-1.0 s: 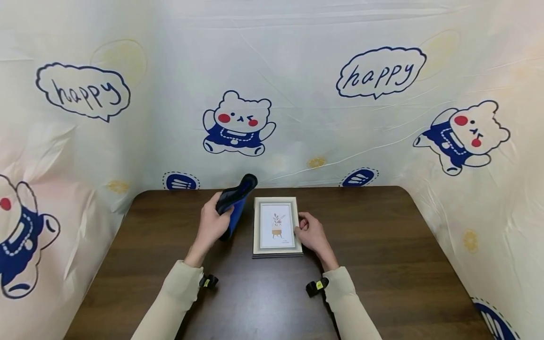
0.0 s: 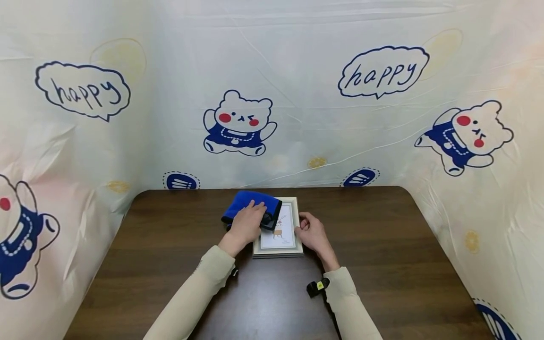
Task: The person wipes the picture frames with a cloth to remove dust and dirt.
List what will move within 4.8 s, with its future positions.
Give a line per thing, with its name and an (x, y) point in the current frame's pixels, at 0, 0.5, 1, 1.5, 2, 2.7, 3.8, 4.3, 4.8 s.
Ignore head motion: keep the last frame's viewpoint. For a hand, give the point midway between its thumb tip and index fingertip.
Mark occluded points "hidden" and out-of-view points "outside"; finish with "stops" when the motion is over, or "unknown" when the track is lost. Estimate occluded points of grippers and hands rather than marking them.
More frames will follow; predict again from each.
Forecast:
blue cloth with black trim: (252, 210) (251, 220) (251, 236) (257, 244) (252, 216) (256, 206) (276, 210) (285, 211) (293, 211)
left hand: (254, 217) (254, 229) (252, 246) (250, 252) (241, 220) (252, 208) (276, 215) (283, 216) (287, 215)

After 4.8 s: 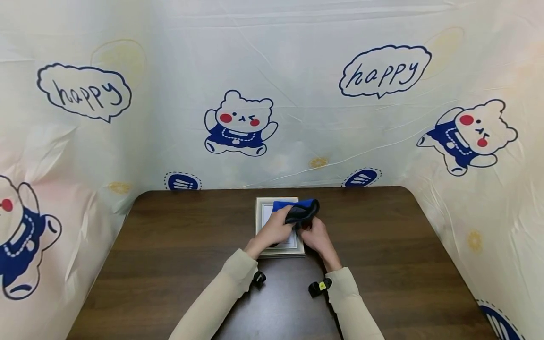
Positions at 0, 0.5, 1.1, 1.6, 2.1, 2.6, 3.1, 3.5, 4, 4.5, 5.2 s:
blue cloth with black trim: (294, 212) (274, 200) (256, 198) (262, 219) (270, 220) (273, 220) (277, 220) (273, 221) (271, 223) (272, 219) (260, 223)
left hand: (288, 215) (260, 200) (242, 201) (266, 225) (273, 224) (277, 224) (283, 230) (279, 231) (276, 232) (263, 225) (246, 228)

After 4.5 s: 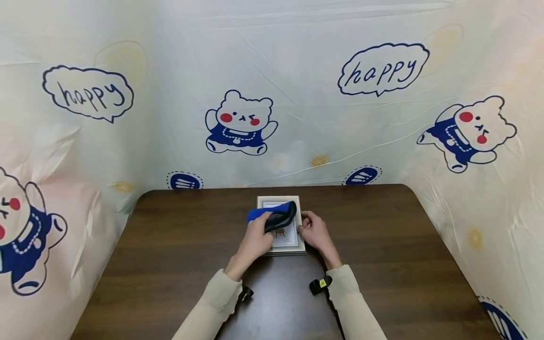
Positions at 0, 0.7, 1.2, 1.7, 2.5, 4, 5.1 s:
blue cloth with black trim: (273, 217) (261, 221) (266, 233) (269, 233) (273, 233) (284, 230) (229, 272)
left hand: (264, 223) (247, 226) (267, 235) (270, 237) (274, 238) (277, 229) (212, 254)

